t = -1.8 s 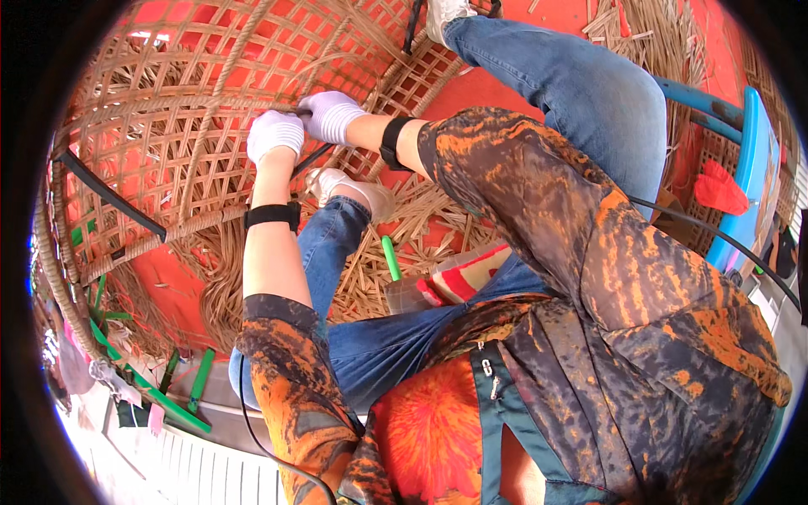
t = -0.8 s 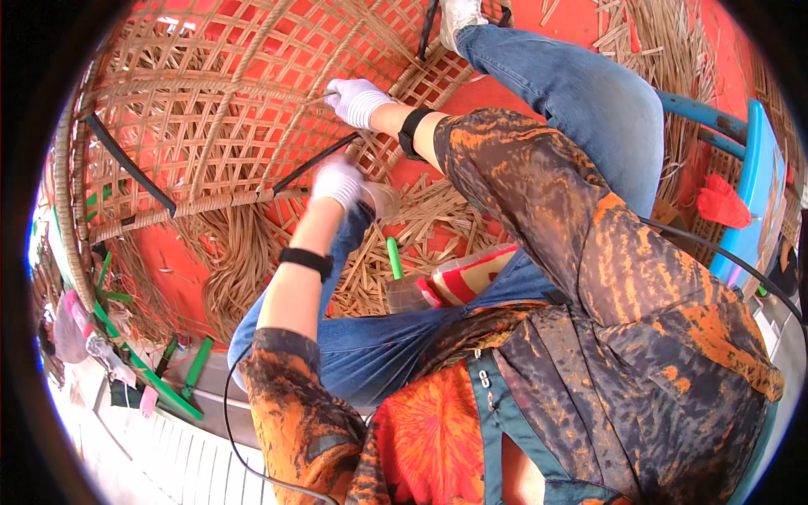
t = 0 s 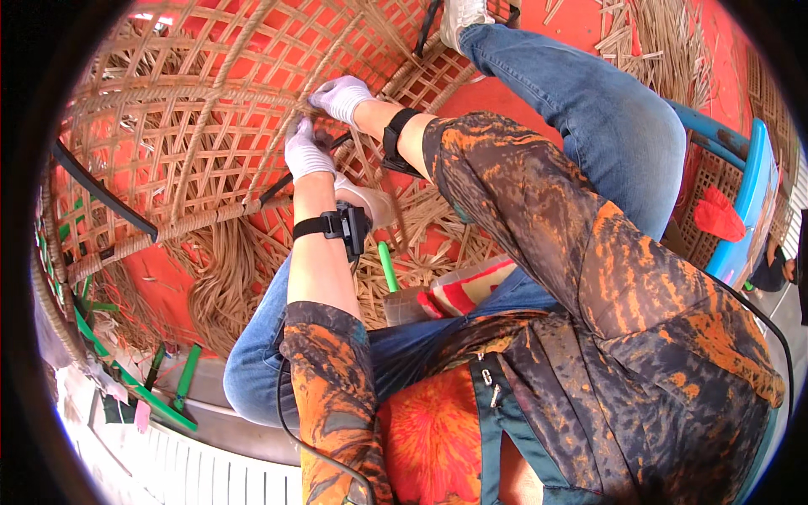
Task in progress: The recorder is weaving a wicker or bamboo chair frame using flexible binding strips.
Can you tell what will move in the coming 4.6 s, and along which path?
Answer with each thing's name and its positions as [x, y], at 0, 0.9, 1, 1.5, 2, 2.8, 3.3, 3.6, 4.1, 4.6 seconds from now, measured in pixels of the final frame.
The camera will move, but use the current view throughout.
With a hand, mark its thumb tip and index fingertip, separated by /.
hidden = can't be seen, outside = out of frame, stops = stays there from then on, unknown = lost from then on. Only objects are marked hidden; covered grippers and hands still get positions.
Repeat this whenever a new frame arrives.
flexible tan binding strip: [389, 183] [396, 180] [388, 180] [416, 189] [308, 127] [387, 154] [319, 118] [315, 114] [321, 132] [395, 192]
left hand: [305, 115]/[305, 111] [305, 122]/[312, 117] [305, 119]/[313, 117] [305, 120]/[309, 118] [311, 140]/[306, 145] [320, 126]/[321, 118] [315, 115]/[307, 111] [310, 119]/[309, 115] [334, 150]/[328, 152] [420, 279]/[423, 277]
right hand: [310, 101]/[318, 102] [313, 106]/[329, 110] [310, 110]/[324, 113] [316, 112]/[332, 107] [312, 101]/[326, 102] [334, 103]/[329, 101] [325, 91]/[331, 91] [318, 99]/[330, 99] [314, 109]/[330, 100] [322, 110]/[324, 104]

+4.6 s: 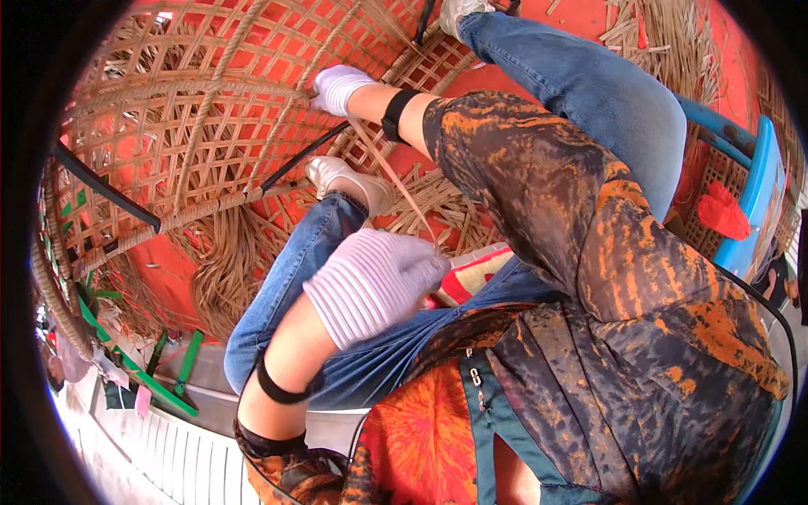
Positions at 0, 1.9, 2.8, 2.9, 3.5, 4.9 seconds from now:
woven wicker chair frame: [213, 87] [212, 95] [219, 80] [211, 84] [195, 105] [191, 107]
flexible tan binding strip: [394, 179] [408, 178] [451, 206] [450, 213] [339, 115] [342, 115]
left hand: [413, 263]/[417, 262] [332, 108]/[324, 101] [421, 245]/[420, 236] [406, 246]/[404, 237] [331, 111]/[326, 101] [341, 112]/[333, 107]
right hand: [326, 100]/[328, 94] [338, 94]/[342, 91] [336, 104]/[338, 103] [336, 101]/[338, 101] [338, 99]/[346, 95] [340, 98]/[352, 94]

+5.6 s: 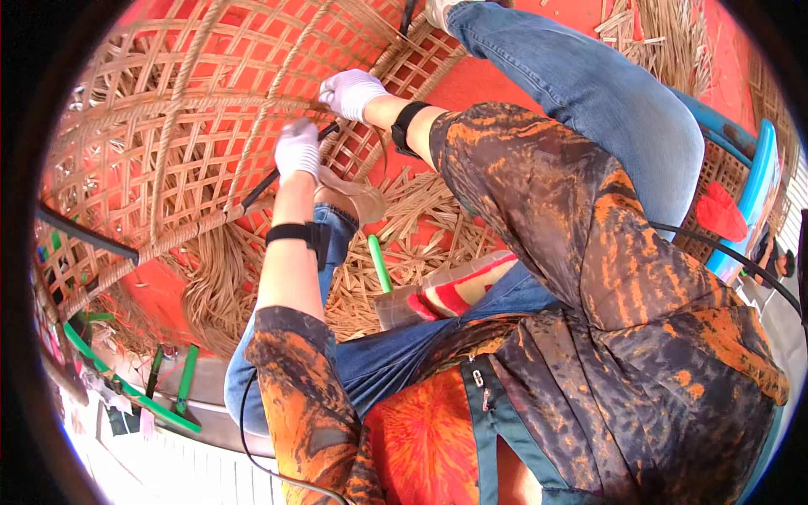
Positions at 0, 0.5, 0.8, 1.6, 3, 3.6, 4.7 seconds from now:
woven wicker chair frame: [175, 106] [152, 119] [156, 122] [156, 120] [165, 109] [151, 129] [145, 139]
flexible tan binding strip: [379, 141] [374, 160] [316, 124] [328, 121] [337, 130] [363, 134] [321, 113]
left hand: [311, 125]/[310, 126] [313, 114]/[301, 112] [335, 132]/[325, 136] [318, 109]/[309, 107] [381, 171]/[370, 175] [314, 118]/[315, 120] [316, 115]/[307, 112]
right hand: [326, 98]/[322, 96] [323, 100]/[336, 94] [313, 111]/[328, 102] [324, 97]/[337, 94] [309, 100]/[328, 93] [327, 102]/[328, 102] [324, 98]/[326, 91]

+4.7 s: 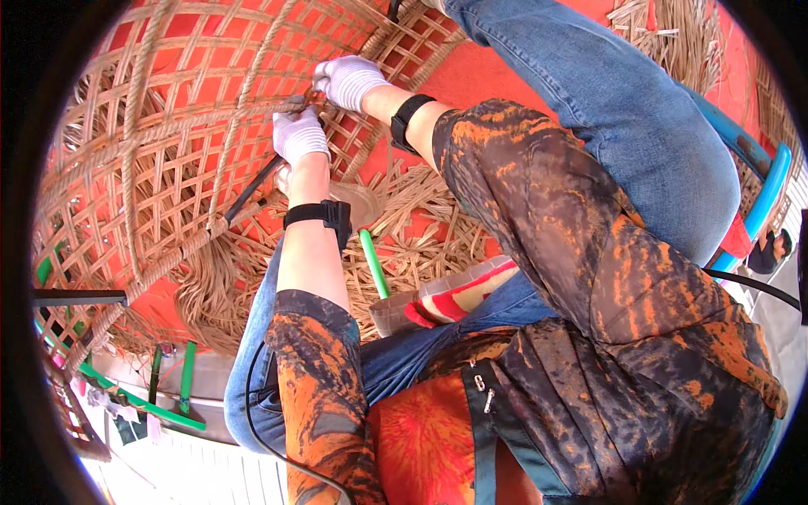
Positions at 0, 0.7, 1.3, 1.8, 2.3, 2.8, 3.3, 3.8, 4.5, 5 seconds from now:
woven wicker chair frame: [130, 144] [130, 143] [128, 150] [121, 168] [120, 168] [118, 163] [119, 165] [118, 171] [121, 166] [116, 174]
flexible tan binding strip: [313, 101] [383, 162] [366, 159] [414, 216] [316, 112] [316, 111] [309, 116] [312, 113] [395, 109] [400, 110]
left hand: [308, 103]/[299, 100] [312, 106]/[299, 119] [403, 194]/[392, 194] [310, 108]/[306, 127] [307, 113]/[302, 117] [307, 110]/[303, 103] [307, 115]/[291, 127] [308, 114]/[305, 111] [309, 112]/[302, 115] [305, 117]/[296, 117]
right hand: [316, 86]/[319, 78] [323, 85]/[334, 82] [309, 119]/[315, 117] [325, 124]/[322, 123] [321, 106]/[312, 103] [318, 93]/[330, 92] [310, 98]/[317, 92] [315, 87]/[327, 88] [318, 109]/[313, 104] [308, 124]/[303, 115]

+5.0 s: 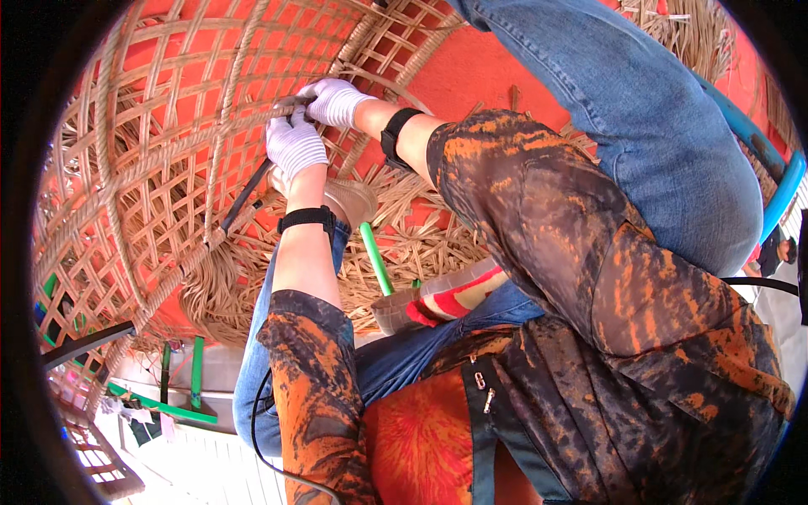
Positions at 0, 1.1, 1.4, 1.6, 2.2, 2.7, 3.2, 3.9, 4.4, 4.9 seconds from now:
flexible tan binding strip: [399, 92] [293, 110] [322, 69] [332, 72] [311, 98] [312, 94] [313, 103] [338, 130] [381, 165] [311, 93]
left hand: [298, 106]/[289, 106] [293, 118]/[291, 112] [308, 100]/[301, 106] [306, 101]/[299, 104] [311, 100]/[303, 105] [311, 97]/[309, 91] [302, 102]/[294, 111] [378, 136]/[379, 143] [307, 113]/[304, 110] [311, 100]/[309, 94]
right hand: [302, 113]/[297, 103] [303, 108]/[305, 98] [331, 52]/[352, 46] [355, 49]/[367, 30] [319, 90]/[318, 88] [319, 87]/[324, 77] [308, 89]/[329, 81] [317, 111]/[315, 101] [321, 95]/[321, 87] [320, 84]/[331, 79]

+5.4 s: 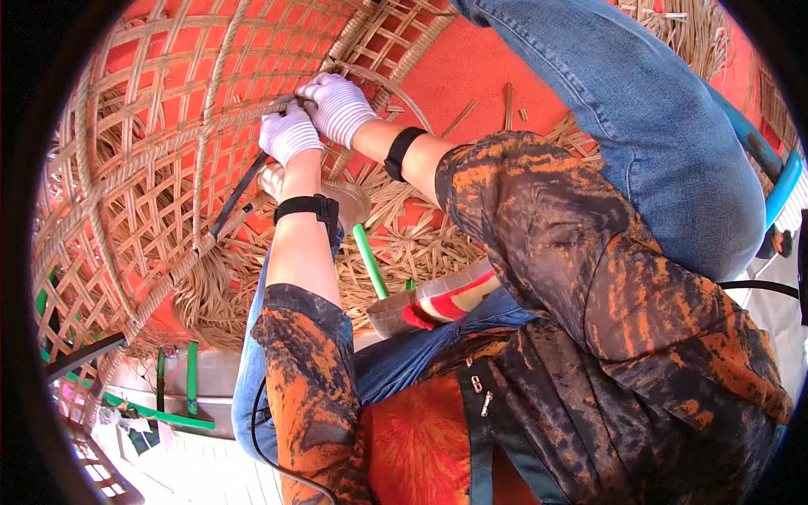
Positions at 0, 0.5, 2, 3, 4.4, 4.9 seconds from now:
woven wicker chair frame: [90, 201] [88, 199] [82, 204] [79, 217] [85, 206] [82, 209]
flexible tan binding strip: [404, 98] [435, 66] [358, 78] [351, 72] [355, 68] [362, 31]
left hand: [292, 104]/[282, 119] [294, 108]/[294, 103] [294, 110]/[292, 104] [288, 109]/[284, 102] [296, 100]/[293, 97] [291, 108]/[285, 106]
right hand: [304, 99]/[307, 97] [304, 107]/[299, 101] [303, 114]/[298, 99] [291, 98]/[291, 101] [299, 95]/[304, 94] [298, 112]/[293, 100]

